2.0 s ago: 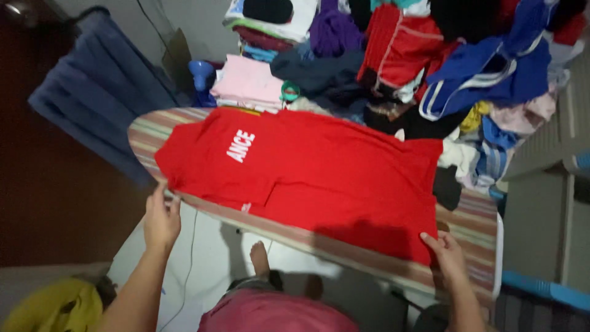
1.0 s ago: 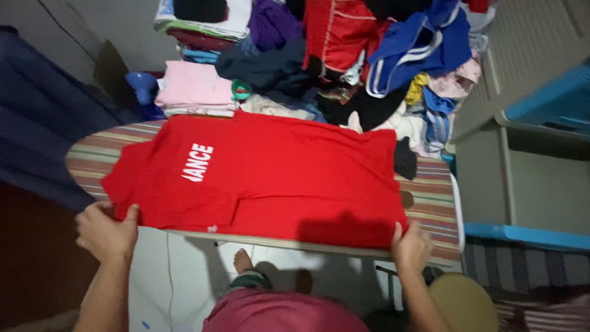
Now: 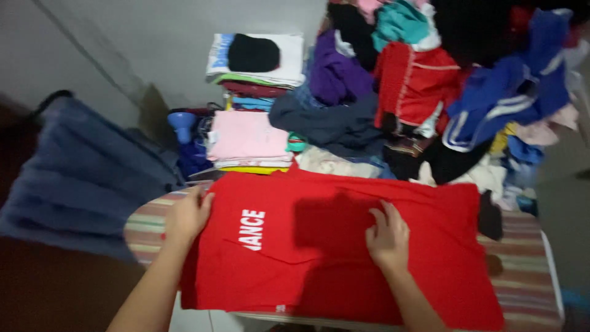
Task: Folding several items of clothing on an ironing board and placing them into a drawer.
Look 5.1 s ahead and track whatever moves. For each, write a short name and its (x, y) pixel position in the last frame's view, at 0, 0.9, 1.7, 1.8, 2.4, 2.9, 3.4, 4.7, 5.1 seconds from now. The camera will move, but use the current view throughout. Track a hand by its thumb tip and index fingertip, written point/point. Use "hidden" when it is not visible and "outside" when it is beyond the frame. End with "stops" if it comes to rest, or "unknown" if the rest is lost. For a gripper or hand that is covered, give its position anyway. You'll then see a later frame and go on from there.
red polo shirt with white lettering: (332, 249) (345, 237) (338, 266) (340, 265) (351, 274) (331, 266) (342, 262) (342, 270) (337, 275)
left hand: (211, 196)/(202, 197) (250, 164)/(246, 160) (223, 235)/(225, 221) (220, 229)/(221, 215) (255, 225)/(240, 208) (203, 216)/(199, 200) (211, 215)/(217, 215) (220, 211)/(217, 202) (230, 234)/(220, 215)
right hand: (370, 228)/(373, 209) (466, 183)/(471, 182) (481, 266)/(480, 258) (487, 262)/(488, 255) (304, 226)/(315, 219) (329, 223)/(327, 218) (350, 245)/(349, 231) (360, 253)/(357, 235) (376, 272)/(379, 240)

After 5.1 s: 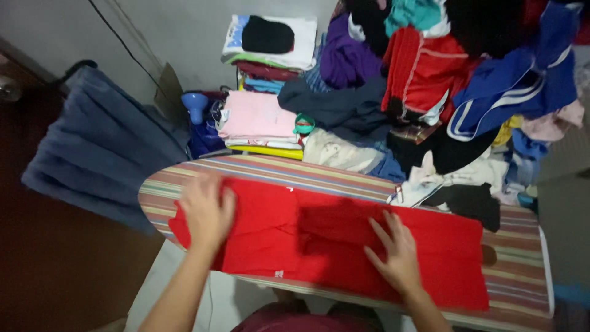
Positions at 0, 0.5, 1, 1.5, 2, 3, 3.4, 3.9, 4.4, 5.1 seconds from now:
red polo shirt with white lettering: (330, 244) (343, 246) (328, 238) (350, 254) (341, 249) (288, 222) (271, 220) (273, 219) (275, 211) (260, 212)
left hand: (232, 196)/(225, 177) (258, 234)/(265, 212) (453, 296)/(463, 273) (501, 331)/(505, 303) (499, 307)/(481, 272) (252, 204)/(229, 194) (236, 193)/(219, 188) (233, 183)/(235, 163) (231, 209)/(207, 188) (299, 199)/(291, 182)
right hand: (368, 247)/(374, 218) (480, 260)/(475, 242) (484, 248)/(507, 240) (510, 273)/(513, 268) (486, 264)/(512, 251) (385, 207)/(384, 202) (310, 211)/(312, 189) (310, 208)/(314, 186) (317, 256)/(319, 230) (307, 216)/(301, 193)

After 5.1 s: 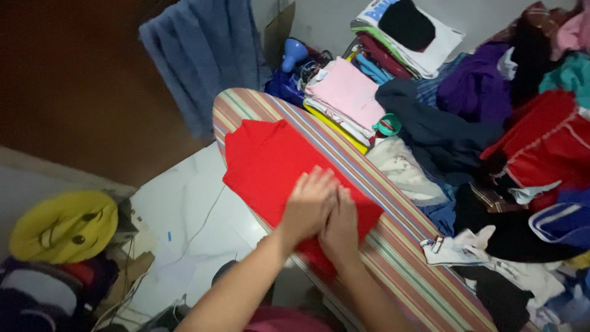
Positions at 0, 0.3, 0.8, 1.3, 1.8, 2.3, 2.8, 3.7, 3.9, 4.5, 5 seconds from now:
red polo shirt with white lettering: (286, 184) (303, 192) (298, 195) (297, 186) (311, 176) (272, 150) (269, 159) (323, 175) (438, 257) outside outside
left hand: (327, 197)/(330, 177) (285, 157)/(283, 132) (341, 290)/(340, 247) (332, 272)/(336, 243) (308, 235)/(313, 188) (260, 179)/(260, 181) (262, 205)/(262, 218) (254, 151)/(260, 147) (374, 186)/(380, 187) outside outside
right hand: (323, 216)/(331, 193) (329, 215)/(352, 191) (371, 212)/(379, 209) (357, 251)/(341, 219) (384, 189)/(373, 180) (303, 128)/(300, 132) (265, 171)/(253, 145) (354, 182)/(352, 171) (503, 299)/(476, 272) outside outside

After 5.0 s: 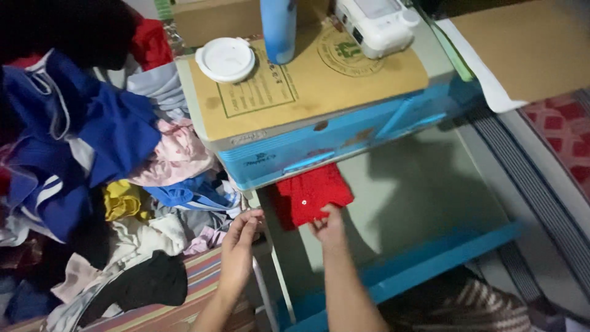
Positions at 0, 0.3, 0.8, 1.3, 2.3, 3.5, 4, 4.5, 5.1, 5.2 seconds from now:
blue shorts with white stripes: (69, 138) (69, 138) (69, 138) (133, 152) outside outside (115, 326) (105, 321) outside (68, 310)
left hand: (251, 221)/(261, 216) (236, 223)/(242, 217) (128, 225)/(135, 216) outside outside outside outside outside outside outside
right hand: (323, 207)/(325, 213) (311, 201)/(315, 196) (235, 203)/(234, 197) outside outside outside (82, 310)/(86, 304) outside/(123, 327) outside outside

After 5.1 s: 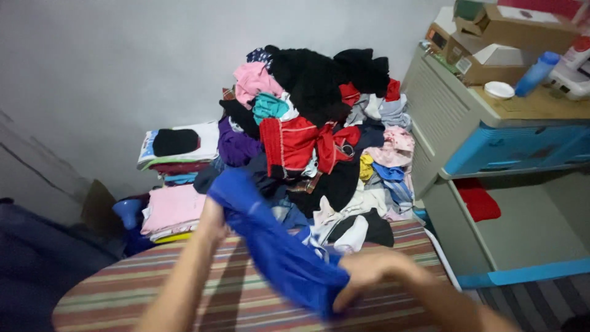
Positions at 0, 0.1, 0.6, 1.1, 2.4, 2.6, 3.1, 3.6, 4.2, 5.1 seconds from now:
blue shorts with white stripes: (277, 244) (298, 224) (296, 222) (286, 190) (312, 245) (309, 251) (346, 209) (374, 204) (353, 220) (251, 256)
left hand: (232, 182)/(248, 185) (271, 200)/(276, 203) (254, 266)/(240, 240) (226, 174)/(214, 170) (319, 319)/(313, 286) (330, 315)/(331, 284) (327, 245)/(355, 235) (338, 169)/(356, 140) (354, 184)/(369, 147) (160, 298)/(178, 289)
right hand: (342, 311)/(323, 294) (354, 267)/(350, 244) (353, 215)/(359, 199) (364, 166)/(364, 154) (367, 295)/(356, 275) (366, 291)/(357, 278) (398, 191)/(398, 184) (430, 142)/(438, 137) (368, 195)/(367, 166) (322, 269)/(309, 262)

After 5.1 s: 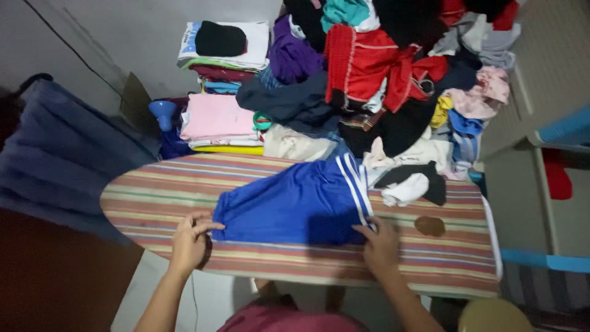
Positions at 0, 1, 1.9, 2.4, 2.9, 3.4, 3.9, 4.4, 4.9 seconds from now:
blue shorts with white stripes: (295, 207) (296, 222) (262, 151) (264, 154) (273, 214) (268, 221) (273, 220) (275, 225) (265, 219)
left hand: (202, 230)/(219, 225) (220, 218)/(224, 201) (164, 142)/(148, 148) (160, 171)/(172, 157) (195, 249)/(195, 235) (253, 215)/(242, 193) (252, 218)/(238, 192) (261, 214)/(254, 195) (355, 219)/(327, 201)
right hand: (368, 235)/(355, 225) (393, 214)/(396, 205) (394, 115)/(391, 111) (369, 156)/(366, 146) (345, 255)/(341, 247) (307, 188)/(308, 165) (331, 184)/(333, 177) (344, 206)/(332, 206) (331, 198)/(335, 191)

